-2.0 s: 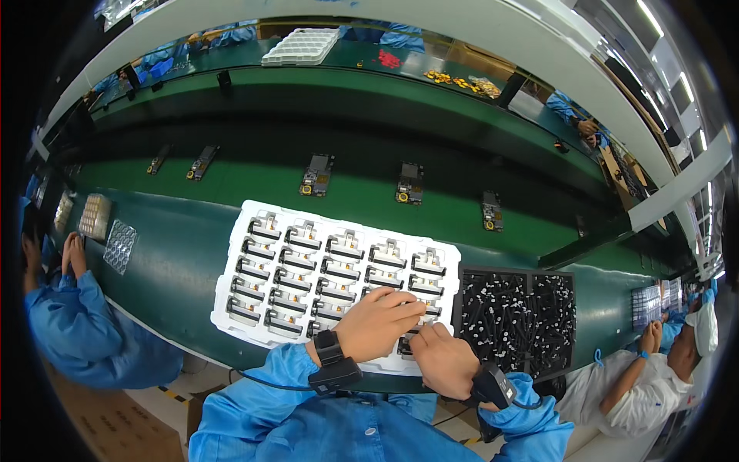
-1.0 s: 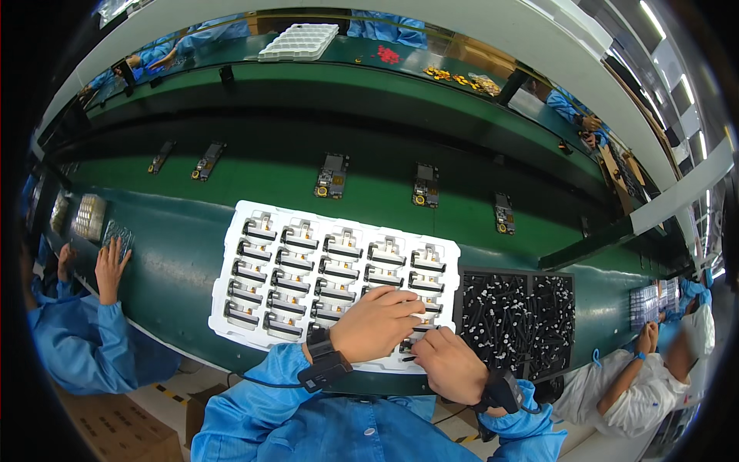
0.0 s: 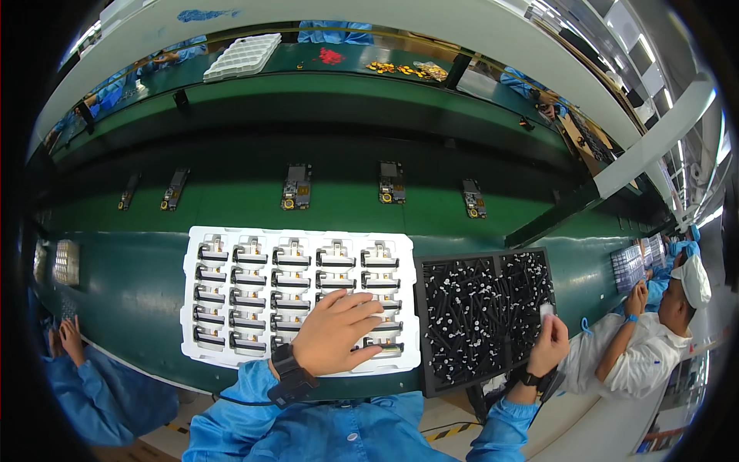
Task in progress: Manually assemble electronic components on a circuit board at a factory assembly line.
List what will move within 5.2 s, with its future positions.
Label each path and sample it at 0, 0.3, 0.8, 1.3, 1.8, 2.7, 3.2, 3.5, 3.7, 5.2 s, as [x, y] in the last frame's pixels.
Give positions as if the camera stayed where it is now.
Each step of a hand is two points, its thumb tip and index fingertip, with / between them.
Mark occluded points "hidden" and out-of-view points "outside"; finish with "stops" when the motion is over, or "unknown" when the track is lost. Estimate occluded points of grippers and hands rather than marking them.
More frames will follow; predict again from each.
small translucent white film: [546, 311] [527, 382] hidden hidden hidden hidden hidden hidden hidden hidden
left hand: [378, 349]/[380, 324] [383, 348]/[385, 325] [380, 349]/[383, 310] [381, 350]/[378, 318] [383, 346]/[378, 316] [386, 348]/[380, 320] [376, 350]/[370, 322] [383, 349]/[384, 328] [364, 329]/[371, 306] [381, 323]/[384, 291]
right hand: [547, 318]/[549, 317] [530, 379]/[528, 383] [404, 333]/[403, 314] [388, 342]/[385, 329] [390, 348]/[385, 333] [521, 312]/[528, 319] [536, 360]/[548, 360] [445, 317]/[447, 302] [393, 313]/[386, 299] [392, 319]/[383, 298]

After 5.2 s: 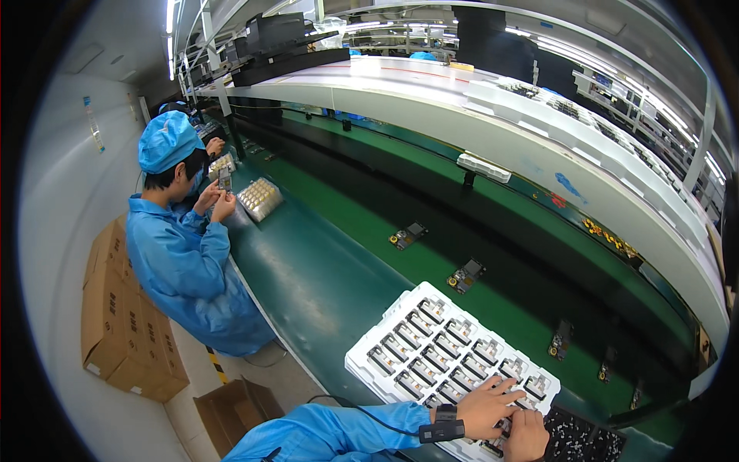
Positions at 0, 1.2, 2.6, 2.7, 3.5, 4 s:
left hand: [496, 431]/[515, 411] [496, 428]/[509, 411] [488, 437]/[500, 416] [484, 435]/[498, 411] [501, 413]/[520, 394] [502, 414]/[519, 395]
right hand: [504, 434]/[511, 415] [505, 432]/[510, 416] outside outside [510, 419]/[518, 407] [514, 413]/[520, 400]

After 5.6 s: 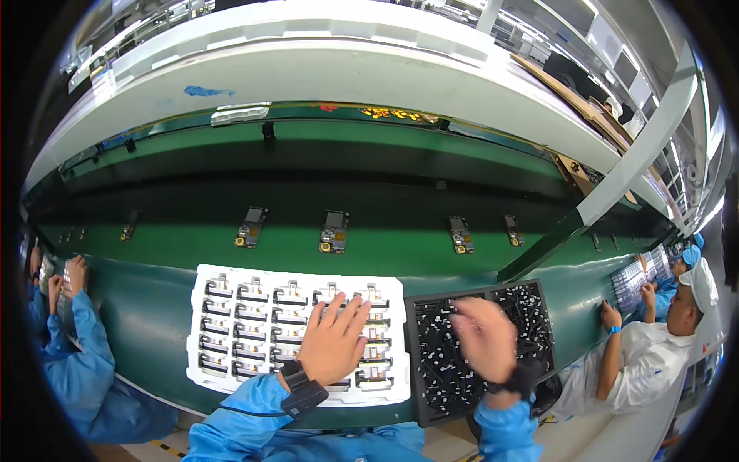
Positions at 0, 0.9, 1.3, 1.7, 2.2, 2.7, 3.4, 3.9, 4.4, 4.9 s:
left hand: [364, 340]/[364, 305] [373, 342]/[350, 284] [374, 341]/[354, 284] [372, 342]/[359, 289] [371, 338]/[377, 307] [342, 335]/[356, 303] [336, 355]/[348, 335] [335, 356]/[347, 336] [333, 357]/[344, 336] [332, 363]/[340, 338]
right hand: [473, 329]/[477, 314] [383, 311]/[378, 301] [381, 315]/[377, 302] [473, 337]/[491, 329] [543, 403]/[549, 410] [418, 363]/[417, 350] [354, 388]/[347, 378] [347, 390]/[340, 379] [352, 392]/[339, 377] [486, 335]/[489, 332]

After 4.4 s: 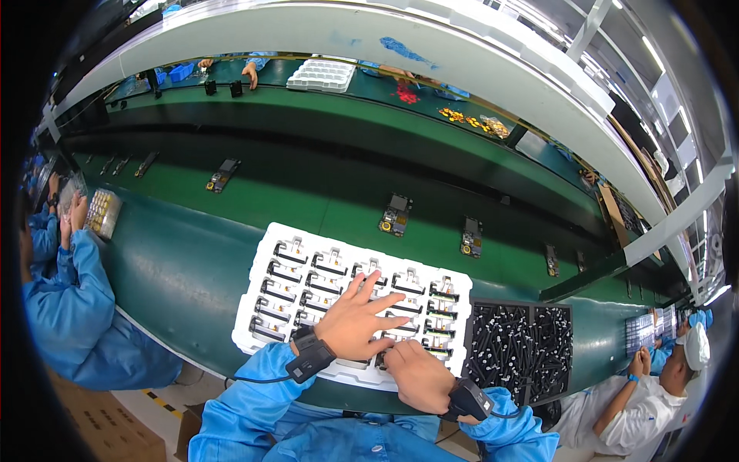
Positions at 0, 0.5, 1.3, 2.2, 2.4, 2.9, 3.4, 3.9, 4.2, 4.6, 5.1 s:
black plastic strip: hidden hidden hidden hidden hidden hidden hidden [393, 348] [426, 352] hidden hidden
left hand: [389, 340]/[404, 321] [388, 345]/[400, 323] [384, 337]/[396, 322] [382, 326]/[401, 313] [384, 325]/[403, 313] [370, 335]/[396, 325] [374, 346]/[388, 334] [378, 339]/[387, 335] [377, 340]/[393, 335] [378, 341]/[396, 332] [385, 343]/[391, 338]
right hand: [400, 377]/[392, 361] [525, 342]/[528, 339] [557, 396]/[561, 393] [394, 354]/[398, 347] [396, 355]/[401, 346] [395, 354]/[400, 343] [395, 352]/[397, 344] [385, 354]/[395, 343] [414, 360]/[423, 349] [515, 346]/[533, 335] [527, 343]/[542, 344]

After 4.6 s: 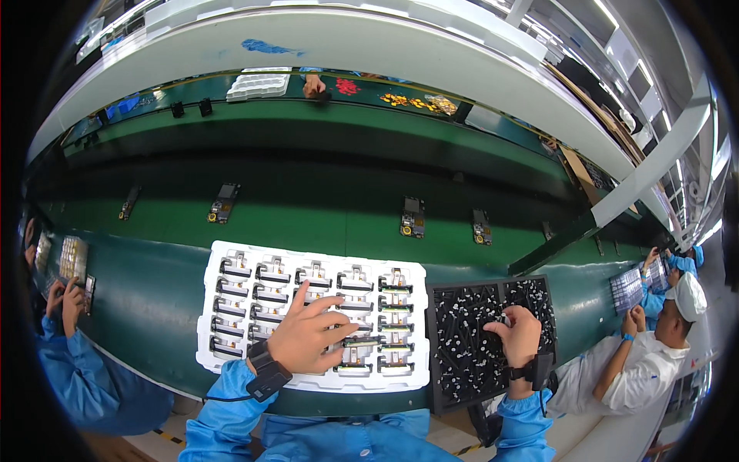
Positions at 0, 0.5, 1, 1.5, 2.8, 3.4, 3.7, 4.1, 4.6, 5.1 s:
small translucent white film: hidden hidden [510, 322] [542, 318] hidden hidden hidden hidden hidden hidden
left hand: [338, 344]/[355, 333] [346, 345]/[350, 339] [337, 351]/[343, 346] [342, 349]/[356, 340] [346, 358]/[347, 351] [335, 316]/[346, 307] [335, 321]/[347, 314] [340, 325]/[349, 317] [339, 322]/[351, 311] [351, 331]/[355, 313]
right hand: [489, 327]/[507, 313] [502, 323]/[519, 322] [498, 330]/[518, 328] [535, 318]/[545, 328] [534, 400]/[542, 397] [367, 336]/[366, 322] [367, 335]/[366, 325] [368, 335]/[371, 330] [372, 333]/[374, 325] [378, 328]/[380, 320]

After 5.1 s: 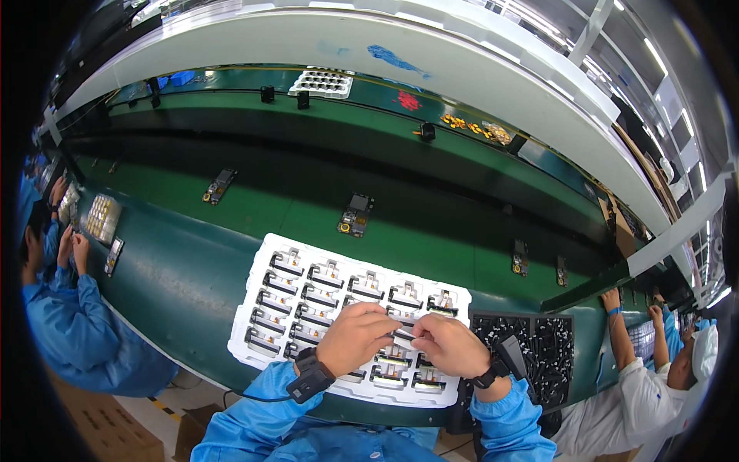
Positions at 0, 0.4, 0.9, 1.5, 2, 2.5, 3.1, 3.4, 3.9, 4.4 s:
black plastic strip: [404, 335] [404, 343] [410, 353] hidden hidden hidden hidden hidden hidden hidden
small electronic module with flex cable: [395, 335] [396, 342] [395, 351] [410, 347] [398, 344] [395, 351] [395, 340] [390, 342] hidden hidden
left hand: [389, 343]/[397, 326] [387, 345]/[399, 330] [385, 350]/[400, 339] [389, 351]/[400, 342] [374, 351]/[385, 348] [382, 346]/[402, 344] [375, 346]/[390, 342] [380, 344]/[388, 339] [382, 346]/[388, 341] [387, 343]/[386, 332]
right hand: [416, 344]/[419, 336] [409, 354]/[414, 343] [398, 359]/[405, 348] [508, 352]/[524, 347] [582, 392]/[579, 399] [510, 438]/[512, 440] [517, 436]/[521, 436] [562, 419]/[568, 417] [427, 330]/[426, 321] [405, 330]/[405, 322]

